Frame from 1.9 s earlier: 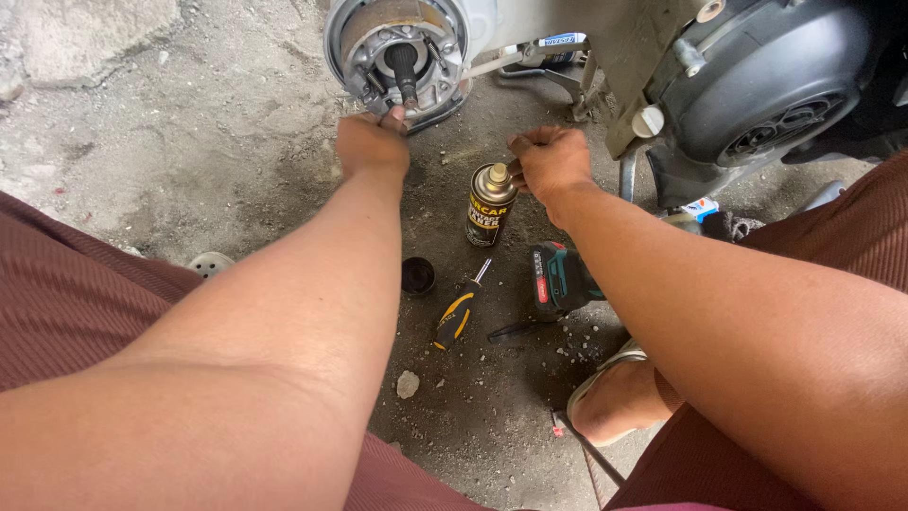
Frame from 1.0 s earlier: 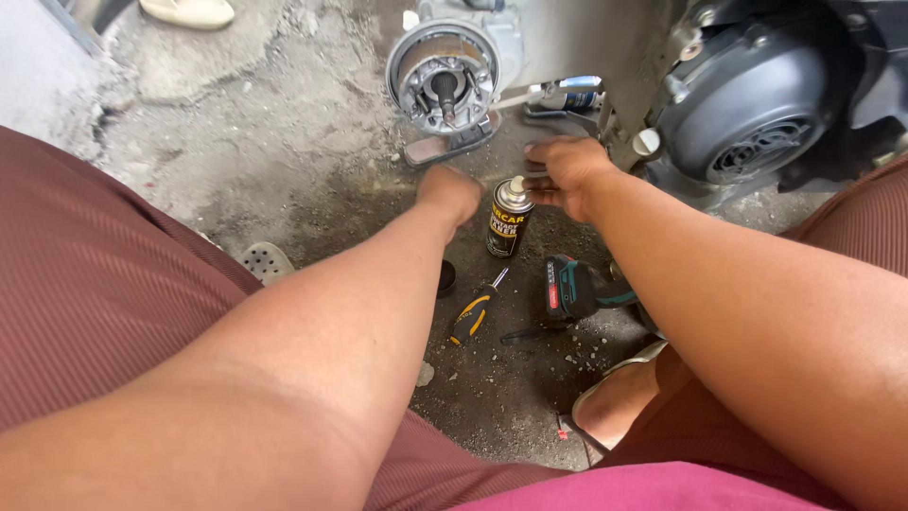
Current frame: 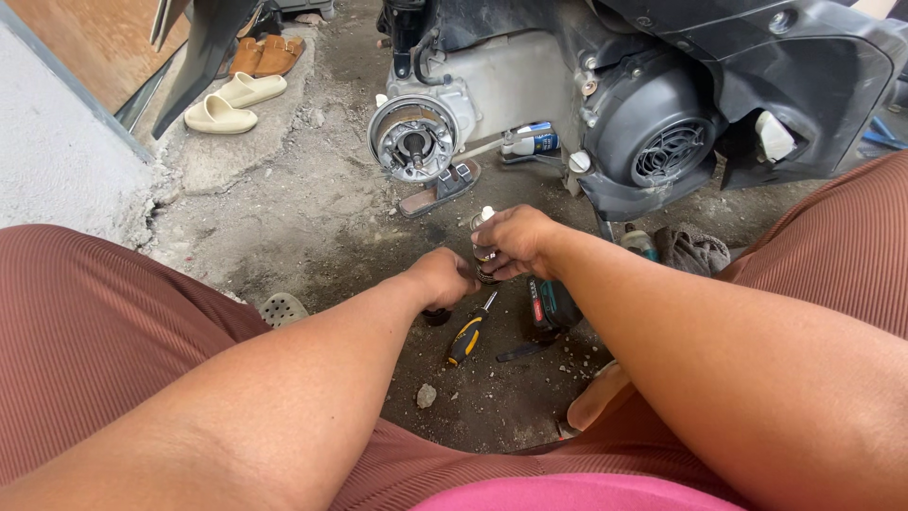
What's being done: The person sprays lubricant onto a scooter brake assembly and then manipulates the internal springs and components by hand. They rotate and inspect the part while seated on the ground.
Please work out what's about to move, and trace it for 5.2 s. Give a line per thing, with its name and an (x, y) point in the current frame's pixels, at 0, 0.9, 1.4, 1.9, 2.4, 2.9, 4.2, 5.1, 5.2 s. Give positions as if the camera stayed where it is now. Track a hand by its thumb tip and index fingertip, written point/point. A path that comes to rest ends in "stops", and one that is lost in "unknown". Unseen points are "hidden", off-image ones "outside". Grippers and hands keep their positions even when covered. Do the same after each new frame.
left hand: (479, 289)/(476, 284) (470, 299)/(465, 290) (466, 302)/(463, 295) (462, 285)/(450, 293) (462, 298)/(454, 300) (461, 300)/(453, 302) stops
right hand: (473, 238)/(473, 238) (477, 248)/(478, 252) (477, 250)/(478, 254) (476, 254)/(479, 258) (479, 254)/(480, 258) (479, 255)/(480, 259) stops

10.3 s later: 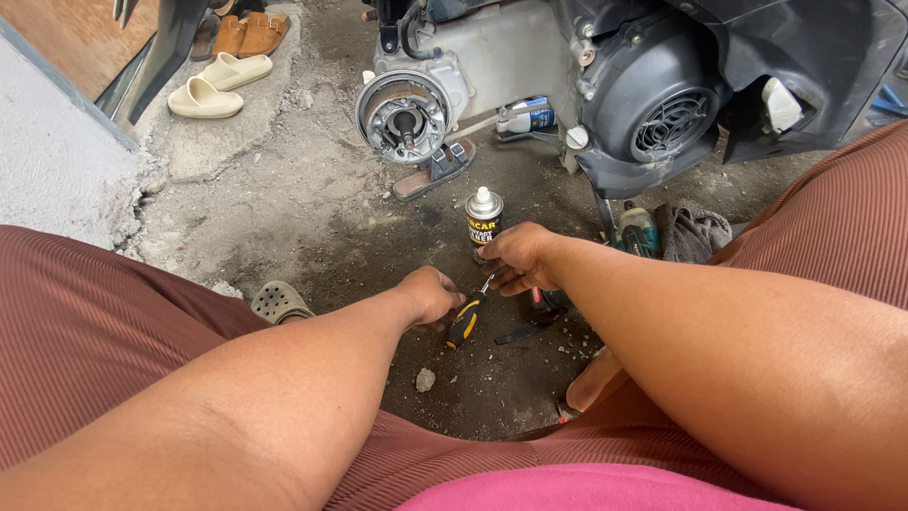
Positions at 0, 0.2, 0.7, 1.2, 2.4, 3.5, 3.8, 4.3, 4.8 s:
left hand: (464, 300)/(459, 302) (464, 299)/(459, 303) (464, 299)/(459, 303) (465, 299)/(460, 303) (465, 299)/(459, 303) (461, 87)/(462, 79) (416, 126)/(407, 157) (378, 94)/(441, 127) (384, 103)/(421, 127)
right hand: (479, 252)/(483, 257) (479, 252)/(483, 257) (478, 253)/(482, 258) (478, 254)/(482, 261) (477, 251)/(481, 256) (520, 174)/(493, 218) (490, 54)/(458, 98) (411, 79)/(420, 128) (402, 101)/(441, 136)

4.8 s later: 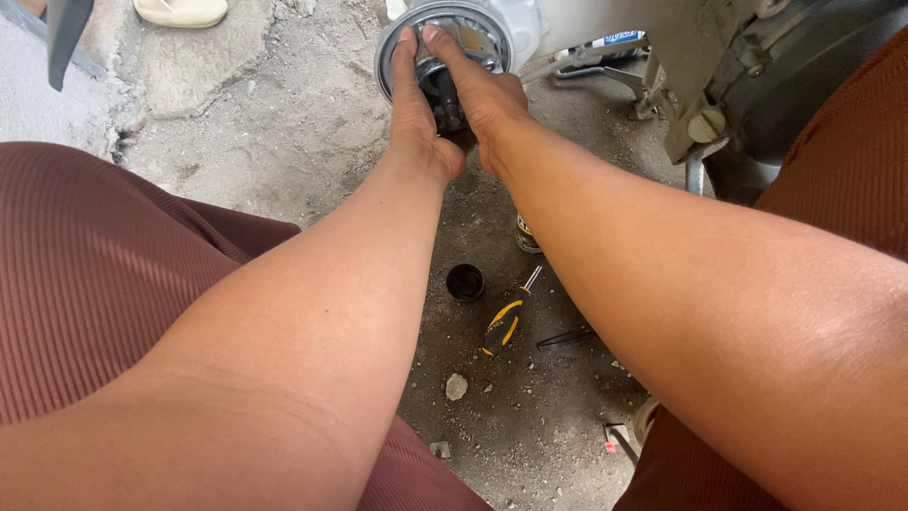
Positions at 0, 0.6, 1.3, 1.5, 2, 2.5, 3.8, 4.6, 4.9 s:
pair of curved metal brake shoes with springs: (445, 60) (439, 58) (437, 55) (435, 52) (437, 84) stops
left hand: (402, 38)/(443, 67) (402, 23)/(452, 41) (390, 35)/(448, 64) (386, 42)/(436, 65) (360, 70)/(423, 96) (411, 147)/(432, 157) (477, 240)/(466, 238) (479, 264)/(464, 258) (482, 271)/(468, 270)
right hand: (431, 39)/(469, 83) (432, 27)/(458, 71) (441, 18)/(466, 72) (443, 20)/(459, 66) (509, 36)/(479, 82) (496, 143)/(484, 165) (515, 158)/(502, 182) (515, 169)/(503, 187) (514, 172)/(502, 189)

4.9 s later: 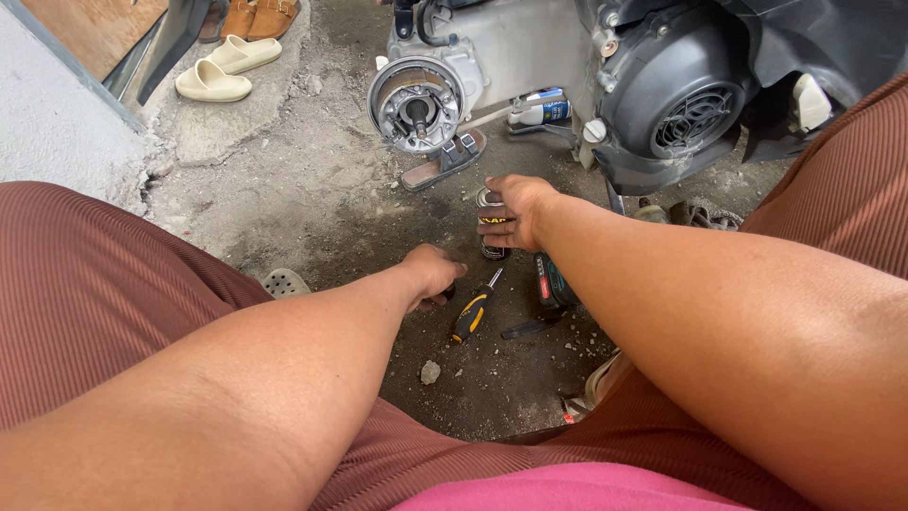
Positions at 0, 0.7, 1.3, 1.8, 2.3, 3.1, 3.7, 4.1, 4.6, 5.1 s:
left hand: (468, 269)/(458, 271) (466, 277)/(459, 274) (468, 278)/(456, 275) (468, 278)/(459, 275) (469, 283)/(461, 281) (467, 285)/(461, 284) (465, 281)/(463, 281) (474, 283)/(469, 281) (475, 282)/(466, 280) (478, 290)/(469, 290)
right hand: (488, 179)/(483, 197) (487, 183)/(481, 202) (488, 187)/(481, 208) (484, 190)/(480, 210) (480, 195)/(481, 214) (471, 201)/(473, 220) (455, 218)/(458, 236) (473, 192)/(470, 213) (489, 176)/(484, 196) (490, 168)/(485, 188)

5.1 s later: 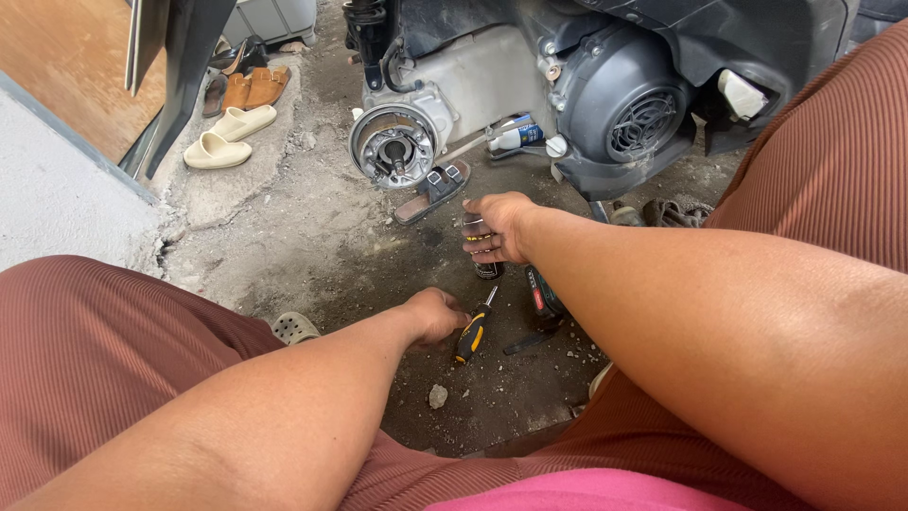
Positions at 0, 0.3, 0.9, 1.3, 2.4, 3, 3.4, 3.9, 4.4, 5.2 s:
pair of curved metal brake shoes with springs: (394, 145) (394, 145) (394, 145) (394, 145) (408, 160) (400, 157) (398, 161) (391, 163) (402, 176) (407, 186)
left hand: (471, 320)/(464, 321) (472, 321)/(464, 318) (472, 323)/(466, 320) (460, 285)/(453, 289) (373, 154)/(409, 169) (370, 160)/(401, 178) (372, 164)/(398, 175) (373, 159)/(398, 173) (385, 165)/(382, 162) (398, 185)/(372, 181)
right hand: (466, 203)/(465, 222) (465, 205)/(463, 224) (463, 207)/(461, 226) (461, 222)/(461, 238) (385, 145)/(424, 172) (382, 150)/(420, 167) (387, 155)/(425, 167) (387, 151)/(408, 163) (404, 144)/(396, 164) (413, 160)/(404, 173)

